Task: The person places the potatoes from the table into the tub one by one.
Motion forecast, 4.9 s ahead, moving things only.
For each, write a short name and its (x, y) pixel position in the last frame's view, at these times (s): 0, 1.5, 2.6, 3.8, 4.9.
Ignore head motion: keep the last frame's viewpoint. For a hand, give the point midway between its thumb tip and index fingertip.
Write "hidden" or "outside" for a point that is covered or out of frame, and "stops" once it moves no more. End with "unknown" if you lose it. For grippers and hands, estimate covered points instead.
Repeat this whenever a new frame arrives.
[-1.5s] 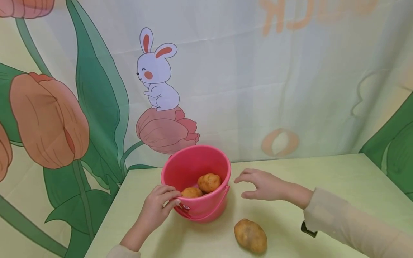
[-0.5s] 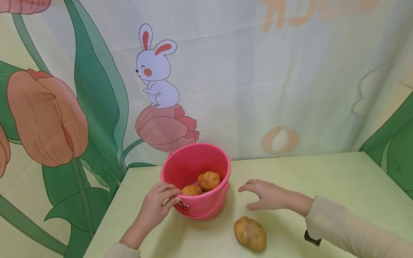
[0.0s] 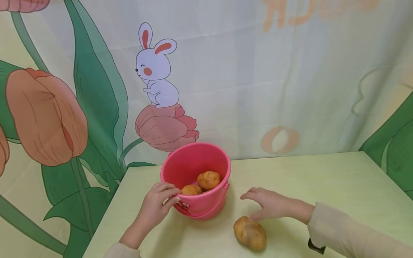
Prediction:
large yellow-brown potato: (250, 233) (250, 233) (249, 232) (251, 224) (249, 208)
right hand: (242, 202) (245, 217) (246, 221) (250, 214) (249, 199)

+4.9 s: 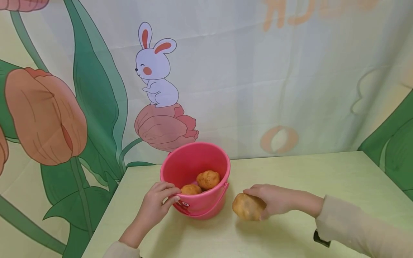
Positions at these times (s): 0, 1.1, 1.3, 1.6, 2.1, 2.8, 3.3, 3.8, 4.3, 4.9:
large yellow-brown potato: (248, 207) (247, 193) (247, 192) (245, 189) (242, 183) (231, 173) (224, 169) (217, 165) (211, 163) (205, 164)
right hand: (248, 198) (247, 185) (246, 185) (244, 183) (241, 177) (231, 168) (224, 164) (218, 161) (211, 159) (205, 161)

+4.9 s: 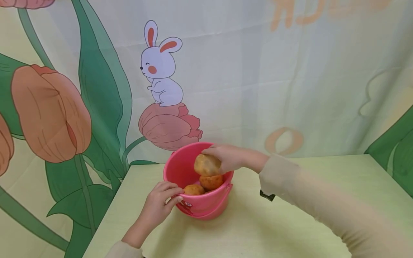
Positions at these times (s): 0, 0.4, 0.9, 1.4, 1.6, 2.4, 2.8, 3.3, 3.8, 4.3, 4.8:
large yellow-brown potato: (208, 165) (204, 167) (200, 168) (198, 170) (197, 170) (195, 169) (193, 170) (191, 170) (189, 172) (192, 177) (192, 177)
right hand: (209, 162) (204, 163) (202, 164) (200, 166) (199, 166) (196, 166) (194, 167) (191, 170) (190, 170) (190, 170) (192, 172)

